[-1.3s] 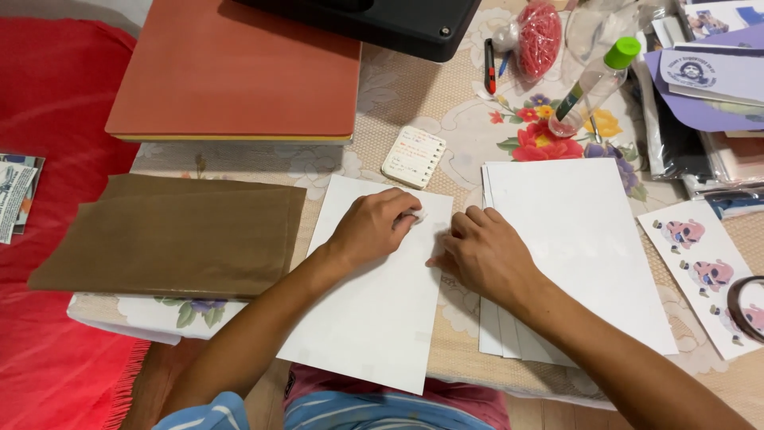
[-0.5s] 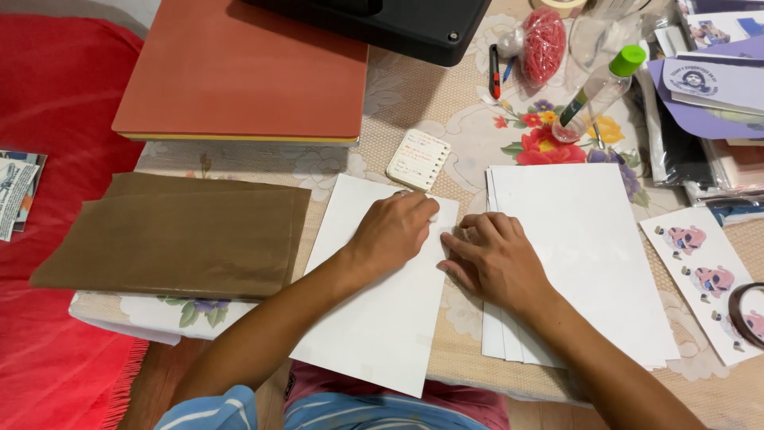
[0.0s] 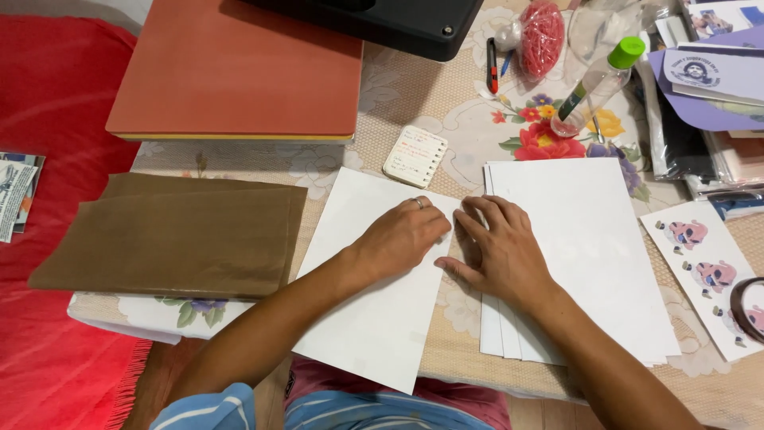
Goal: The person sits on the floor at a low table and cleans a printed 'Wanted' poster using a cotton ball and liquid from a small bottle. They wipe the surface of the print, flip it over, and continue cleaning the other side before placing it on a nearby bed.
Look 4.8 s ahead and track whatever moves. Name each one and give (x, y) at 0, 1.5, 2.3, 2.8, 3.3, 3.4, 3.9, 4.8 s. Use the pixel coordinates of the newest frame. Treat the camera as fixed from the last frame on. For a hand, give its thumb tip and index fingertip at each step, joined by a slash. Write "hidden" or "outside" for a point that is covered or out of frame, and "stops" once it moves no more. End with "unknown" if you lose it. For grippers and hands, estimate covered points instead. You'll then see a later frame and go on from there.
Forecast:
white cotton ball: hidden (444, 230) (442, 235) (444, 232) (440, 232) (440, 243) (423, 178) (343, 203)
left hand: (435, 235)/(443, 232) (439, 240)/(460, 213) (436, 242)/(460, 216) (439, 241)/(461, 218) (435, 238)/(454, 218) (437, 249)/(458, 226) (423, 193)/(423, 169) (341, 202)/(329, 192)
right hand: (439, 260)/(456, 214) (440, 262)/(456, 221) (441, 264)/(456, 222) (442, 263)/(457, 223) (441, 264)/(456, 220) (442, 263)/(456, 222) (439, 262)/(459, 209) (427, 264)/(442, 230)

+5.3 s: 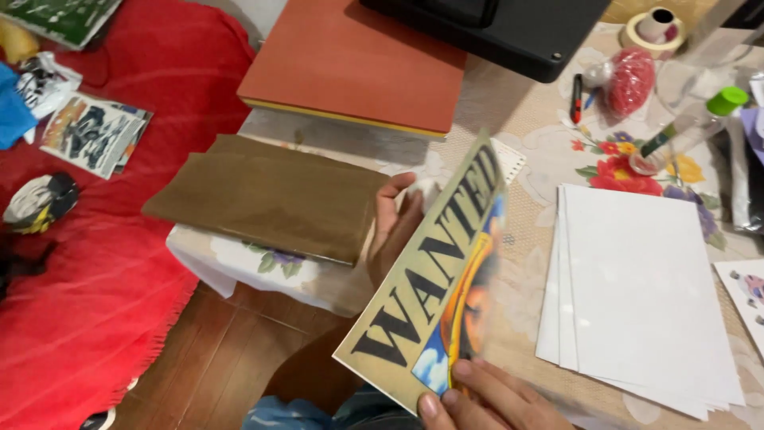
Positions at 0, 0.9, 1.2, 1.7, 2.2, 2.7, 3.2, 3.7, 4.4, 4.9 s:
Wanted poster with white back: (439, 287) (558, 297) (487, 269) (445, 300) (456, 293) (458, 292) (459, 288) (457, 290) stops
white cotton ball: (423, 191) (416, 219) (411, 220) (456, 210) (466, 182) (484, 170) (493, 168) (500, 169) (505, 170) (506, 172)
left hand: (413, 194)/(414, 182) (408, 228)/(397, 202) (404, 230)/(390, 205) (455, 209)/(445, 191) (468, 187)/(467, 165) (490, 180)/(510, 163) (487, 180)/(515, 162) (491, 180)/(522, 166) (494, 181)/(524, 167) (498, 184)/(527, 171)
right hand: (429, 419)/(429, 392) (625, 355)/(721, 306) (578, 272)/(640, 215) (501, 279)/(519, 227) (505, 240)/(496, 241) (517, 252)/(503, 244) (517, 251)/(509, 247) (527, 253)/(520, 253) (524, 256)/(519, 265) (528, 258)/(523, 268)

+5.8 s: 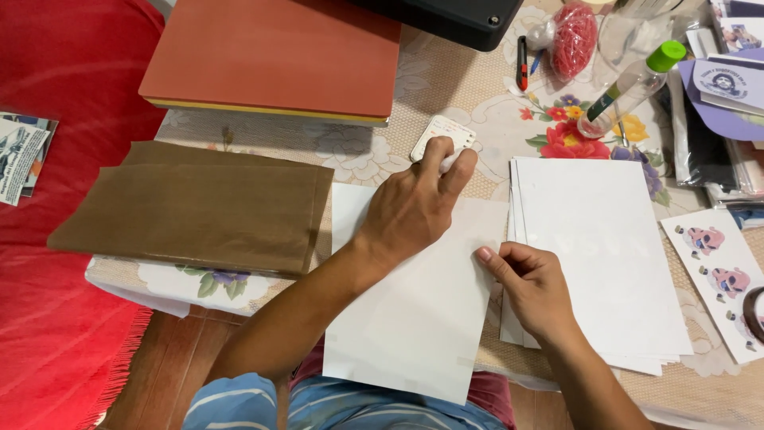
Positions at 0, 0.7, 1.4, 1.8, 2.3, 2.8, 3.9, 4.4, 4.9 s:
Wanted poster with white back: (408, 290) (413, 292) (413, 295) (414, 299) (417, 304) (411, 289) (422, 302) (418, 297) (414, 293)
left hand: (440, 172)/(469, 158) (442, 180)/(475, 162) (448, 185)/(485, 165) (440, 187)/(476, 167) (444, 189)/(481, 171) (443, 179)/(480, 159) (450, 188)/(489, 165) (450, 185)/(489, 162) (444, 180)/(479, 156)
right hand: (481, 253)/(478, 269) (483, 258)/(483, 277) (481, 264)/(489, 282) (483, 265)/(488, 282) (499, 273)/(492, 282) (512, 275)/(496, 273) (504, 270)/(497, 280) (511, 270)/(494, 274) (512, 263)/(515, 262)

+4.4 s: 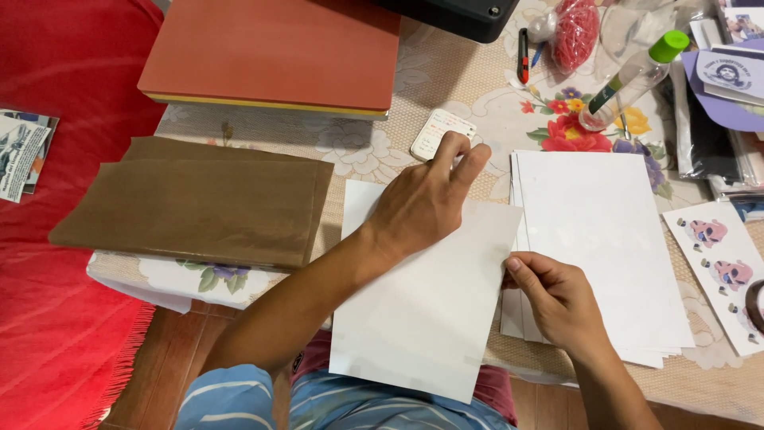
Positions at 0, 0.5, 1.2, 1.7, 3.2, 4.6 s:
Wanted poster with white back: (419, 289) (415, 285) (419, 285) (419, 286) (397, 298) (397, 301)
white cotton ball: (457, 160) (452, 154) (465, 159) (457, 159) (471, 250) (469, 264)
left hand: (451, 176)/(489, 153) (445, 171)/(480, 146) (460, 173)/(491, 151) (452, 174)/(484, 150) (461, 252)/(480, 239) (460, 256)/(476, 243)
right hand: (512, 262)/(495, 266) (513, 255)/(516, 254) (491, 252)/(498, 245) (507, 257)/(505, 233) (455, 278)/(477, 223) (456, 278)/(477, 226)

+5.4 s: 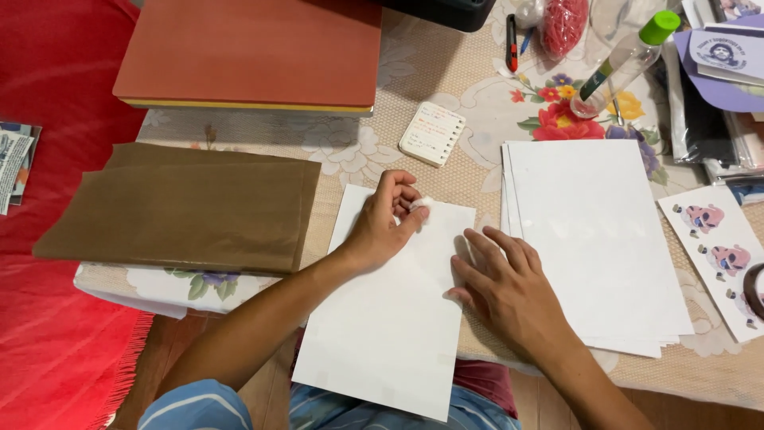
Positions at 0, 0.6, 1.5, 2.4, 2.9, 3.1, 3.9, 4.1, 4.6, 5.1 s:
white cotton ball: (421, 205) (421, 207) (422, 211) (423, 211) (423, 202) (413, 190) (378, 173) (415, 203) stops
left hand: (421, 213)/(411, 186) (428, 215)/(416, 188) (428, 216)/(418, 191) (431, 217)/(420, 191) (422, 208)/(409, 181) (413, 192)/(399, 171) (373, 175)/(358, 153) (415, 204)/(400, 183) stops
right hand: (450, 291)/(455, 260) (453, 319)/(453, 259) (456, 296)/(477, 238) (453, 302)/(462, 261) (445, 278)/(466, 258) (452, 261)/(468, 248) (452, 262)/(469, 246) (452, 263)/(472, 247) stops

